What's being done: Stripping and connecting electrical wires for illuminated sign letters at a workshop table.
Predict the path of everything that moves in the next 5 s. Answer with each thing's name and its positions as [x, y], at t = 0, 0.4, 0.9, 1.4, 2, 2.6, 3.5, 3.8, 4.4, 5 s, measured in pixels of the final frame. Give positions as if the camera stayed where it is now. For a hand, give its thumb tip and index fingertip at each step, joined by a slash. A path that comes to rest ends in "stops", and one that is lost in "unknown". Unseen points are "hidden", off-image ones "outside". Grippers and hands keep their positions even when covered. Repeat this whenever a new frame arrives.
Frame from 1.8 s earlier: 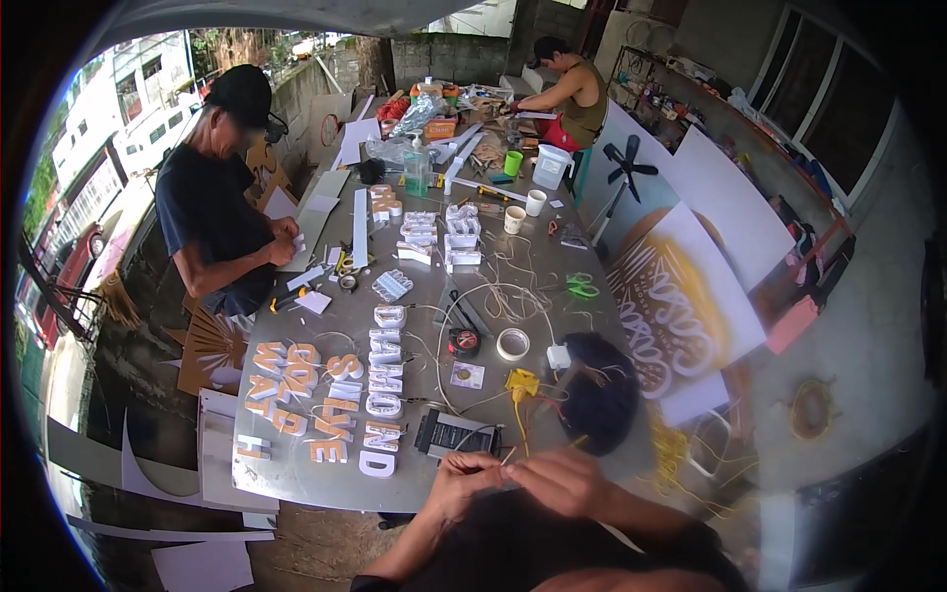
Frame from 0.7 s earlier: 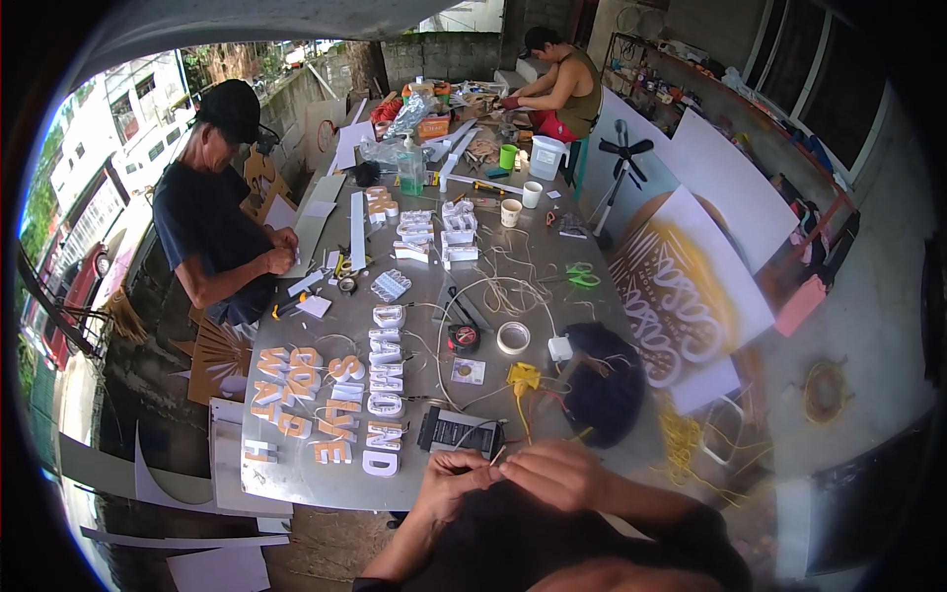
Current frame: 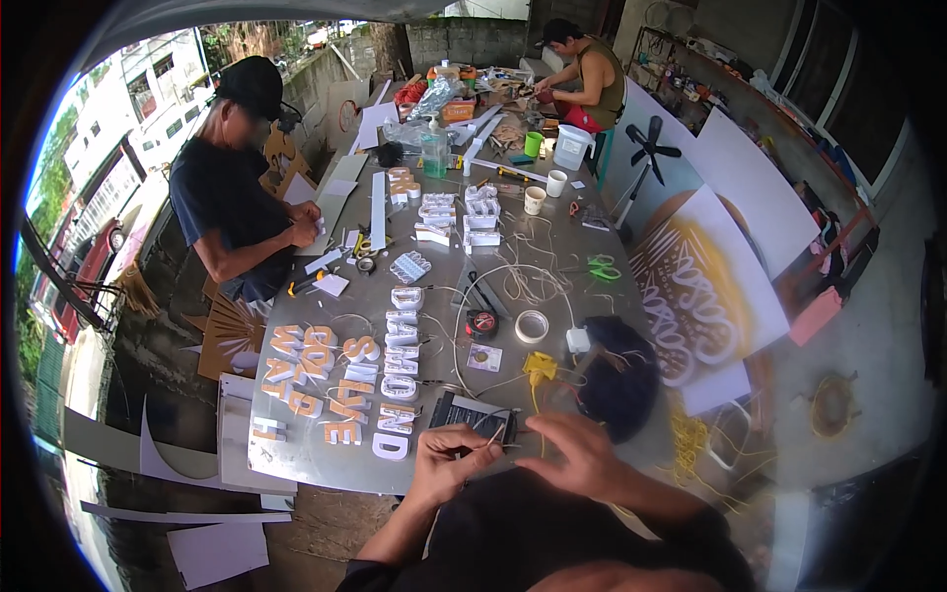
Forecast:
short two-strand wire with stripped ends: [490, 441] [504, 441] [503, 435] [505, 444] [486, 405] [495, 434] [498, 439] [494, 434] [495, 442] [488, 431]
left hand: [500, 455]/[498, 449] [506, 455]/[507, 447] [506, 449]/[505, 441] [507, 457]/[506, 450] [490, 420]/[485, 416] [501, 441]/[498, 430] [502, 444]/[503, 433] [500, 442]/[497, 431] [506, 450]/[505, 439] [497, 449]/[493, 436]
right hand: [528, 449]/[528, 427] [527, 454]/[522, 443] [529, 446]/[530, 422] [523, 455]/[523, 446] [536, 425]/[536, 406] [523, 435]/[529, 428] [522, 438]/[527, 431] [540, 429]/[536, 438] [524, 439]/[523, 430] [533, 437]/[536, 415]

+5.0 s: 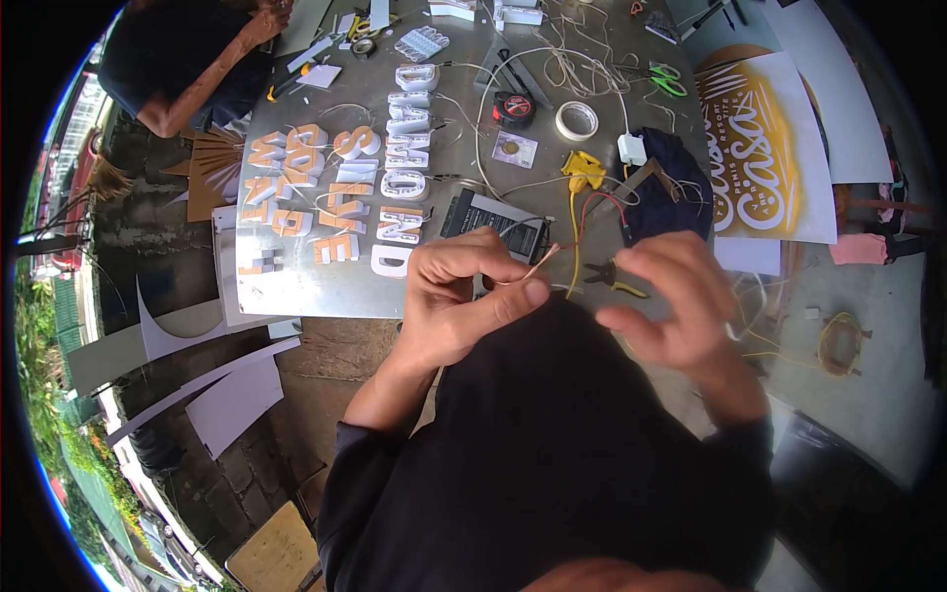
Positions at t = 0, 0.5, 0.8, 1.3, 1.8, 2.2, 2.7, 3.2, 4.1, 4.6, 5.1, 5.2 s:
short two-strand wire with stripped ends: [531, 271] [541, 293] [552, 314] [531, 287] [537, 305] [545, 330] [557, 333] [536, 290] [552, 339] [536, 321] stops
left hand: [542, 301]/[539, 282] [550, 306]/[552, 285] [543, 302]/[551, 298] [539, 305]/[538, 286] [549, 327]/[549, 305] [546, 322]/[555, 309] [539, 316]/[557, 320] [540, 322]/[541, 304] [544, 326]/[557, 325] [539, 336]/[533, 305] [545, 349]/[543, 318] [546, 344]/[543, 313]
right hand: [602, 294]/[614, 261] [574, 291]/[583, 277] [581, 291]/[576, 303] [604, 282]/[608, 268] [588, 312]/[589, 302] [582, 309]/[593, 299] [590, 292]/[608, 340] [608, 316]/[584, 346] [581, 308]/[593, 306] [608, 306]/[612, 281] [584, 324]/[587, 318] [582, 324]/[588, 317]

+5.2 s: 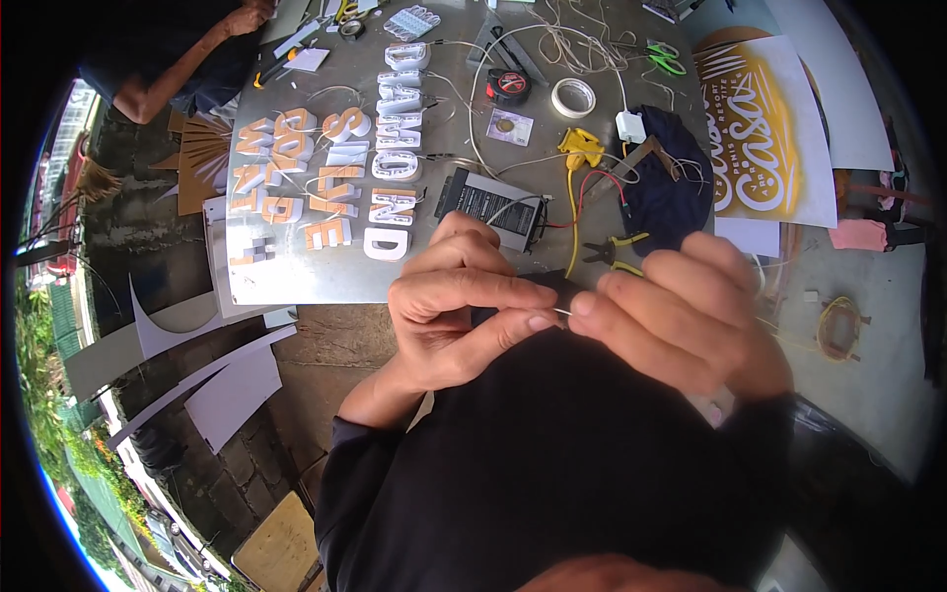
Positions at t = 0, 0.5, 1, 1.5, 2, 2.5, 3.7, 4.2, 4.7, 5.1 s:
short two-strand wire with stripped ends: [545, 309] [556, 319] [538, 285] [531, 282] [538, 277] [560, 362] [631, 314] [706, 349] [691, 305] [670, 279]
left hand: [550, 329]/[548, 297] [548, 300]/[555, 299] [551, 304]/[548, 277] [546, 297]/[545, 272] [534, 278]/[536, 284] [563, 355]/[556, 357] [619, 325]/[639, 309] [707, 347]/[701, 342] [682, 327]/[689, 314] [646, 281]/[672, 269]
right hand: [588, 308]/[596, 301] [586, 279]/[597, 300] [582, 297]/[584, 287] [580, 283]/[596, 279] [579, 304]/[591, 301] [588, 341]/[579, 326] [690, 299]/[669, 302] [715, 328]/[723, 331] [699, 301]/[710, 284] [708, 248]/[699, 275]

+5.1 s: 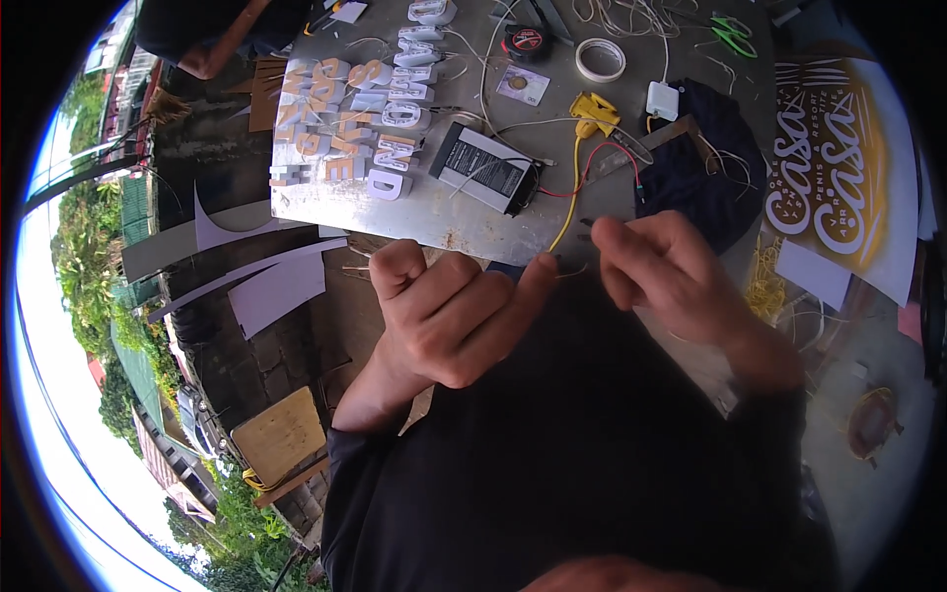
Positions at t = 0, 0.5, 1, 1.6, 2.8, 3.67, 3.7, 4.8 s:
short two-strand wire with stripped ends: [542, 277] [552, 322] [565, 273] [565, 311] [564, 306] [554, 242] [549, 236] [543, 187]
left hand: [515, 272]/[536, 266] [547, 347]/[549, 328] [526, 274]/[558, 261] [574, 329]/[572, 310] [576, 327]/[568, 315] [560, 265]/[560, 240] [556, 257]/[557, 235] [479, 154]/[495, 152]
right hand: [596, 251]/[607, 286] [593, 316]/[586, 310] [601, 268]/[611, 281] [608, 310]/[610, 303] [609, 310]/[612, 297] [637, 206]/[648, 214] [652, 199]/[652, 206] [584, 211]/[581, 206]

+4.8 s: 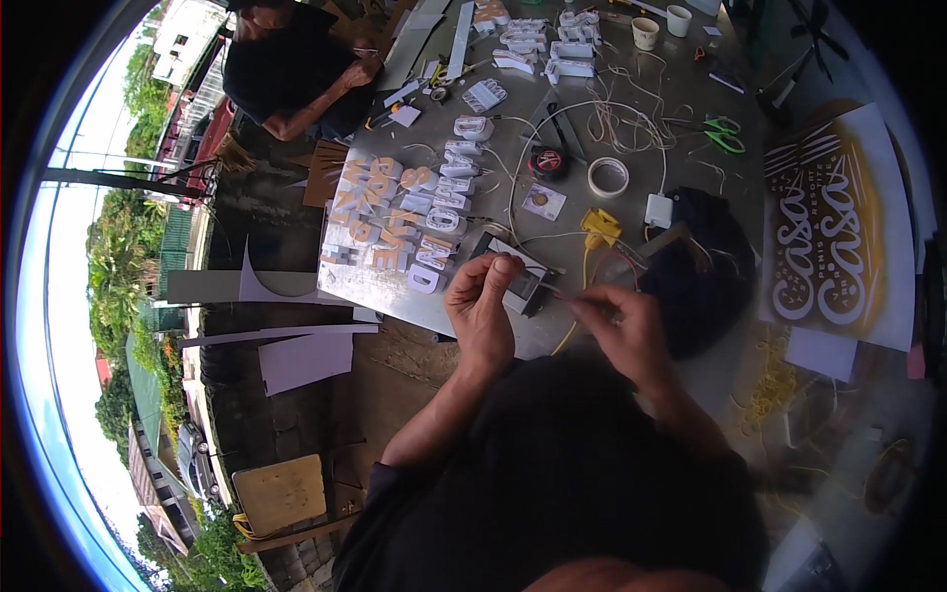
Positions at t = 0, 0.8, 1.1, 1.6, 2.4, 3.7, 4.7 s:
short two-strand wire with stripped ends: [545, 287] [515, 305] [485, 305] [438, 287] [424, 292] [396, 325] [394, 328]
left hand: [497, 260]/[510, 259] [501, 306]/[513, 294] [472, 323]/[480, 296] [428, 292]/[439, 284] [418, 291]/[422, 286] [401, 329]/[393, 317] [398, 333]/[388, 322]
right hand: [576, 306]/[575, 303] [508, 309]/[520, 301] [477, 310]/[486, 304] [435, 297]/[443, 296] [426, 318]/[437, 310] [410, 331]/[408, 326] [409, 328]/[404, 327]

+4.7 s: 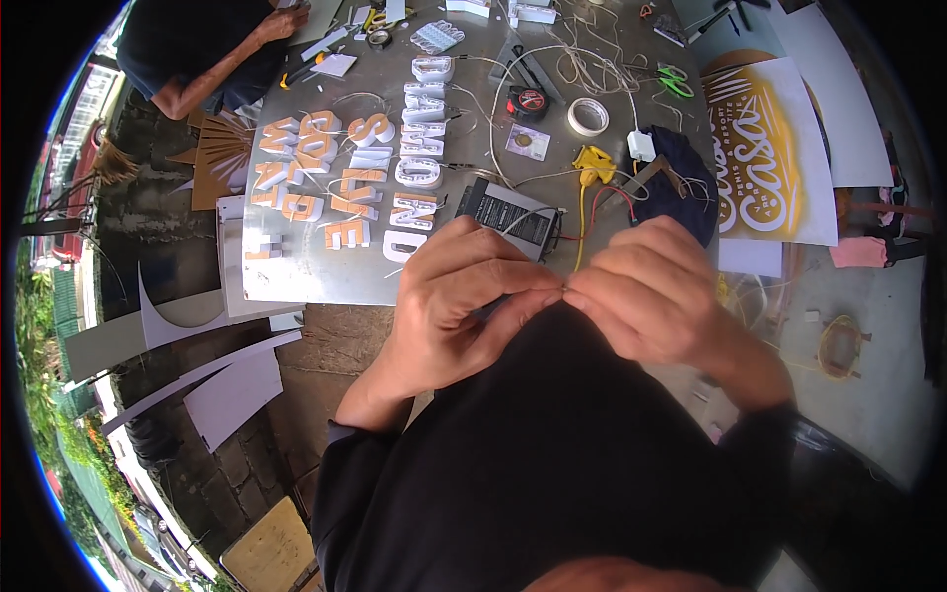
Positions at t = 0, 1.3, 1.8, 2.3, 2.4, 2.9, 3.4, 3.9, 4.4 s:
short two-strand wire with stripped ends: [550, 289] [552, 263] [533, 301] [552, 270] [553, 263] [542, 295] [556, 250] [536, 206] [532, 236]
left hand: [544, 297]/[547, 281] [536, 275]/[546, 264] [552, 301]/[549, 290] [540, 273]/[550, 263] [544, 270]/[550, 259] [559, 300]/[553, 288] [543, 256]/[548, 247] [527, 215]/[523, 202] [540, 249]/[537, 229]
right hand: [582, 282]/[585, 280] [574, 271]/[583, 279] [586, 292]/[578, 288] [574, 272]/[586, 273] [576, 269]/[582, 275] [586, 286]/[587, 286] [577, 258]/[577, 251] [548, 258]/[568, 206] [562, 234]/[568, 227]

